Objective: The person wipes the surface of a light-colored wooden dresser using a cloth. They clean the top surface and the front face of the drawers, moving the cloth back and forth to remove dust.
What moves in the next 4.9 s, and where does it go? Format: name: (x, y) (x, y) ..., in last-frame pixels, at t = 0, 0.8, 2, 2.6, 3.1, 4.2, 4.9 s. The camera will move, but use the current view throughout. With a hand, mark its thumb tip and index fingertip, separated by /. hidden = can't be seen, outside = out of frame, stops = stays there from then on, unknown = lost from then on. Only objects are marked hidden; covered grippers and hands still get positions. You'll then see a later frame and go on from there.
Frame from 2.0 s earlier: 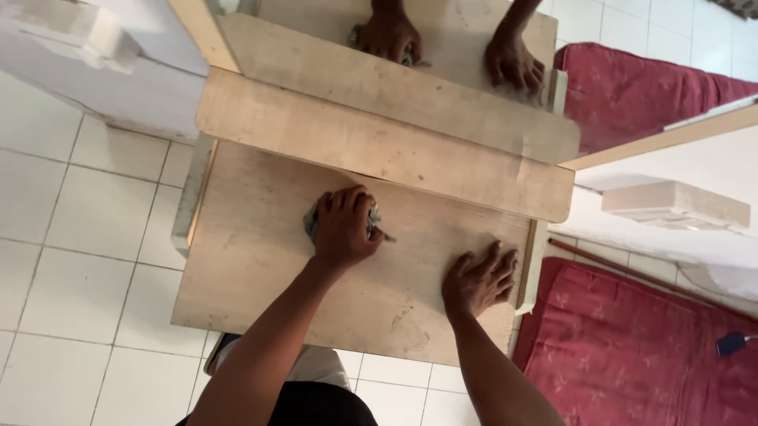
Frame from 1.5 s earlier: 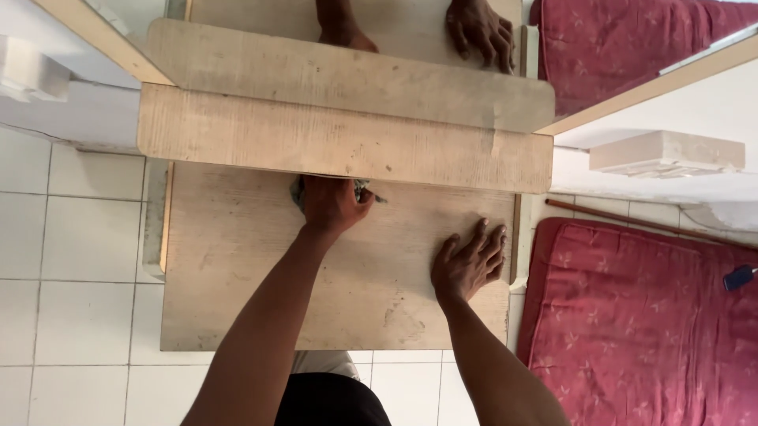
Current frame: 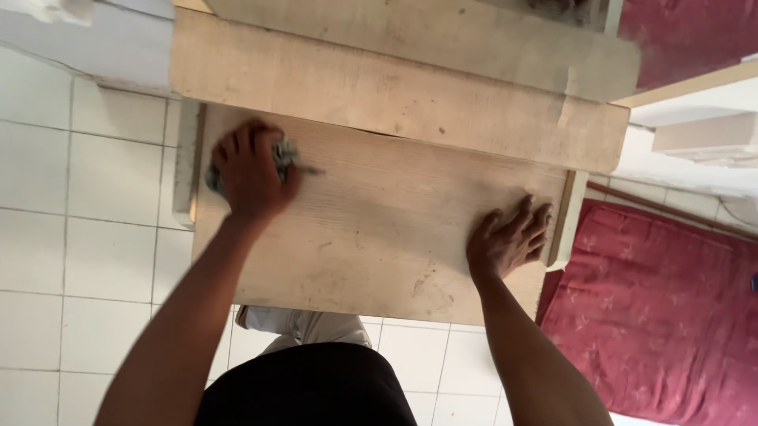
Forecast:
crumpled grey-green cloth: (251, 166) (254, 183) (280, 207) (309, 227) (335, 264) (367, 192) (367, 224)
left hand: (292, 163)/(276, 136) (293, 174)/(274, 148) (316, 213)/(306, 184) (348, 225)/(330, 197) (375, 278)/(363, 243) (399, 206)/(399, 175) (402, 236)/(398, 204)

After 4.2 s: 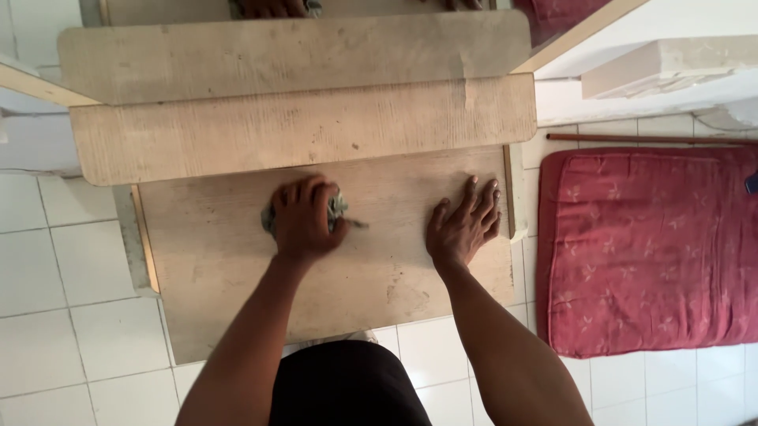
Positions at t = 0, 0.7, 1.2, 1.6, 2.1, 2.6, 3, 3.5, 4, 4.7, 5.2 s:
crumpled grey-green cloth: (306, 212) (313, 242) (315, 287) (317, 264) (321, 182) (333, 166) (355, 294) (381, 230) (391, 233) (263, 324) (225, 204)
left hand: (342, 218)/(334, 189) (352, 246)/(338, 216) (355, 296)/(342, 269) (357, 273)/(346, 248) (361, 177)/(339, 151) (372, 159)/(355, 142) (400, 310)/(398, 290) (427, 251)/(426, 229) (432, 250)/(430, 229) (302, 331)/(300, 315) (260, 188)/(242, 173)

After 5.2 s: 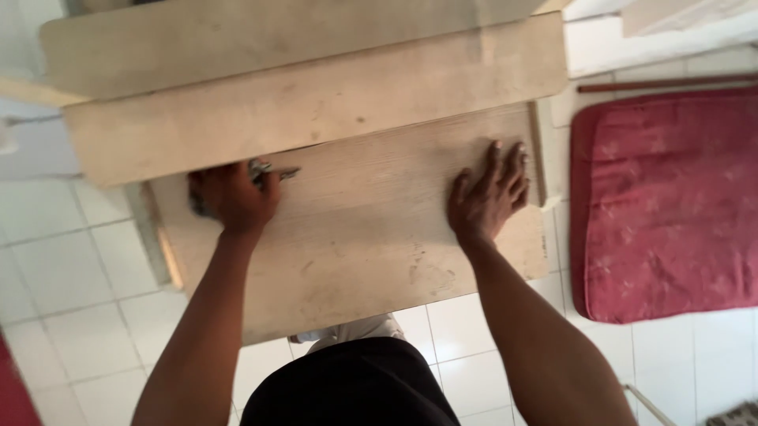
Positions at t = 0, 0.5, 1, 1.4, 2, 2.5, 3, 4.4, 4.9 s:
crumpled grey-green cloth: (231, 187) (230, 183) (295, 285) (302, 242) (308, 205) (313, 175) (272, 281) (311, 280) (223, 236)
left hand: (265, 169)/(246, 154) (267, 164)/(249, 149) (336, 278)/(326, 265) (345, 251)/(337, 236) (358, 125)/(351, 105) (356, 171)/(347, 156) (311, 284)/(306, 272) (351, 277)/(341, 261) (268, 230)/(259, 216)
right hand: (467, 170)/(501, 138) (465, 172)/(498, 140) (468, 170)/(502, 144) (467, 171)/(503, 142) (466, 175)/(501, 142) (467, 175)/(502, 145) (468, 176)/(504, 149) stops

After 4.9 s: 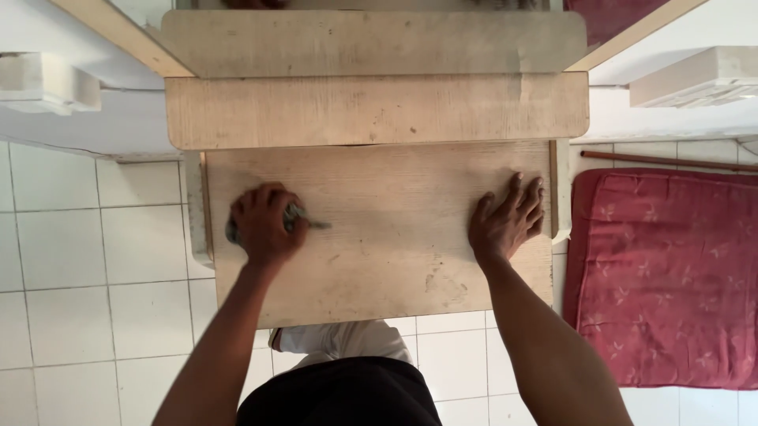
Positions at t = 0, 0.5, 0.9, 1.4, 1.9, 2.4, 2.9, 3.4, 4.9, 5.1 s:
crumpled grey-green cloth: (263, 220) (266, 178) (282, 196) (321, 262) (334, 214) (332, 186) (315, 281) (316, 227) (268, 197) (265, 180)
left hand: (303, 220)/(297, 206) (302, 173)/(289, 153) (318, 192)/(309, 179) (358, 269)/(350, 255) (365, 228)/(367, 214) (368, 186)/(361, 165) (354, 268)/(346, 274) (354, 216)/(345, 218) (306, 183)/(300, 178) (301, 161)/(282, 140)

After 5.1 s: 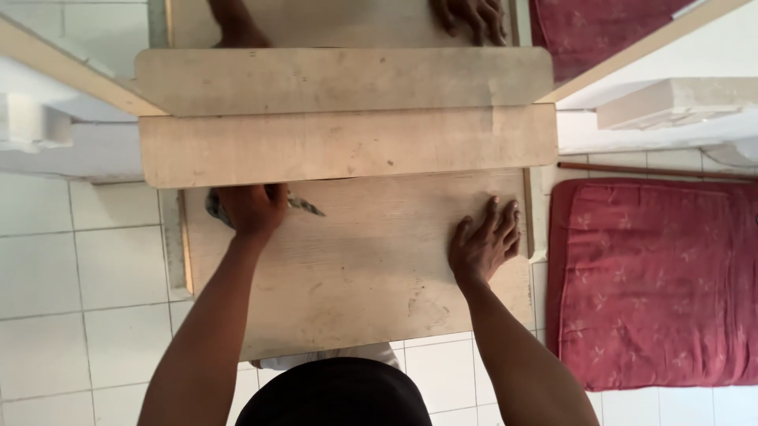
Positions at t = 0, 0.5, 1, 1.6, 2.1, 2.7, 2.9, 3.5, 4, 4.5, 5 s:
crumpled grey-green cloth: (244, 201) (249, 207) (279, 305) (227, 204) (261, 288) (225, 244) (223, 214) (261, 274) (256, 288) (228, 200) (263, 301)
left hand: (280, 181)/(260, 161) (286, 185)/(270, 173) (318, 307)/(314, 297) (266, 193)/(260, 184) (297, 273)/(291, 268) (257, 217)/(249, 215) (259, 185)/(242, 177) (295, 255)/(288, 252) (294, 289)/(292, 279) (269, 187)/(259, 171) (303, 287)/(295, 282)

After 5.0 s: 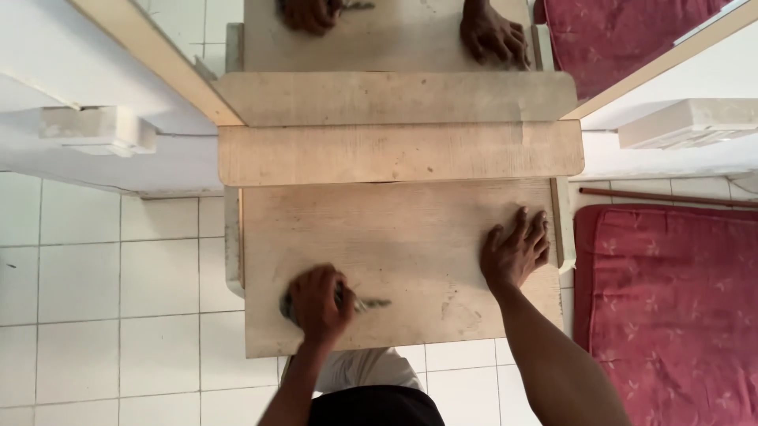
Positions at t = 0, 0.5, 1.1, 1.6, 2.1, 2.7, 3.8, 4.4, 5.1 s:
crumpled grey-green cloth: (313, 297) (303, 288) (307, 202) (312, 257) (309, 289) (264, 212) (303, 294) (294, 209) (320, 322)
left hand: (348, 286)/(341, 281) (339, 283)/(334, 277) (339, 186)/(329, 166) (347, 245)/(340, 242) (346, 290)/(340, 283) (298, 182)/(268, 161) (339, 286)/(333, 280) (330, 193)/(323, 189) (356, 311)/(350, 304)

